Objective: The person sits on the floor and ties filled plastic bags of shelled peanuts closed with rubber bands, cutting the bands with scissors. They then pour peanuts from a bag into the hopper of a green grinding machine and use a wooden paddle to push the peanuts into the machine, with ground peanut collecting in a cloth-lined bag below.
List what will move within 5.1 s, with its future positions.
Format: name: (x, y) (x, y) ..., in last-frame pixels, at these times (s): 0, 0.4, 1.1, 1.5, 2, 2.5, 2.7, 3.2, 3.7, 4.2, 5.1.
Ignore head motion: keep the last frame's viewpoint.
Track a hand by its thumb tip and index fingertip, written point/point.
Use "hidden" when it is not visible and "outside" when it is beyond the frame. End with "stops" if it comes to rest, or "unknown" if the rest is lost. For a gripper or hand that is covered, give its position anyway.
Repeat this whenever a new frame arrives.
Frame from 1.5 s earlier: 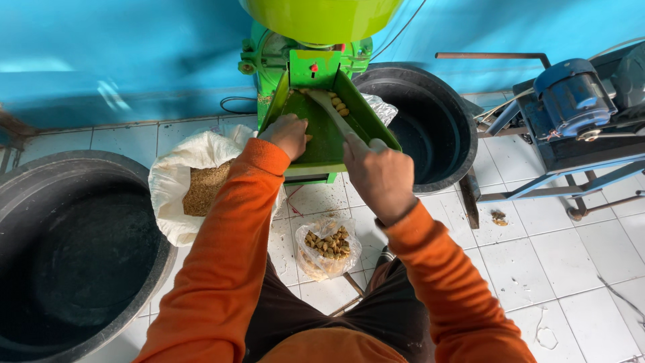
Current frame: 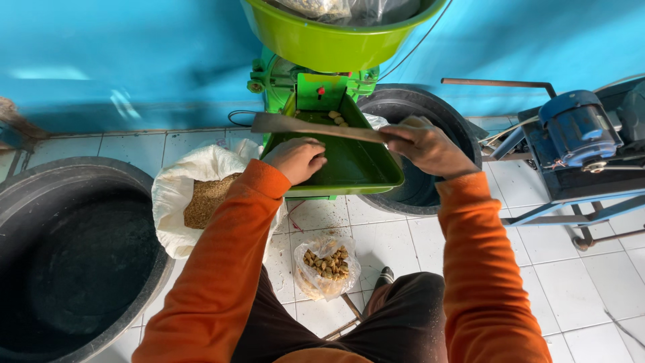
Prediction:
wooden paddle: (328, 130) (320, 139) (320, 139) (320, 139) (320, 139) (320, 139) (320, 139) (320, 139) (320, 139) (320, 139) (372, 148)
left hand: (326, 160)/(322, 155) (300, 82)/(293, 74) (309, 80)/(306, 75) (308, 78)/(306, 73) (309, 77)/(308, 72) (310, 78)/(309, 72) (309, 78)/(308, 72) (310, 76)/(307, 70) (310, 76)/(308, 73) (310, 76)/(308, 73) (302, 139)/(297, 142)
right hand: (388, 148)/(383, 132) (350, 102)/(355, 116) (320, 92)/(327, 101) (339, 87)/(351, 96) (323, 95)/(335, 99) (325, 94)/(335, 99) (326, 96)/(333, 100) (325, 90)/(325, 99) (323, 95)/(334, 100) (322, 92)/(329, 100) (416, 179)/(413, 153)

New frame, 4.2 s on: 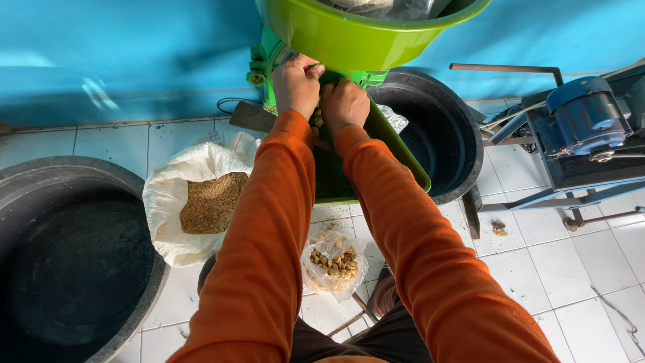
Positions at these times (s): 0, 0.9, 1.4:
wooden paddle: (322, 144) (397, 149) (419, 164)
left hand: (320, 67)/(318, 64) (322, 144)/(315, 147) (328, 162)/(307, 168)
right hand: (330, 84)/(338, 92) (453, 190)/(448, 160) (458, 200)/(457, 183)

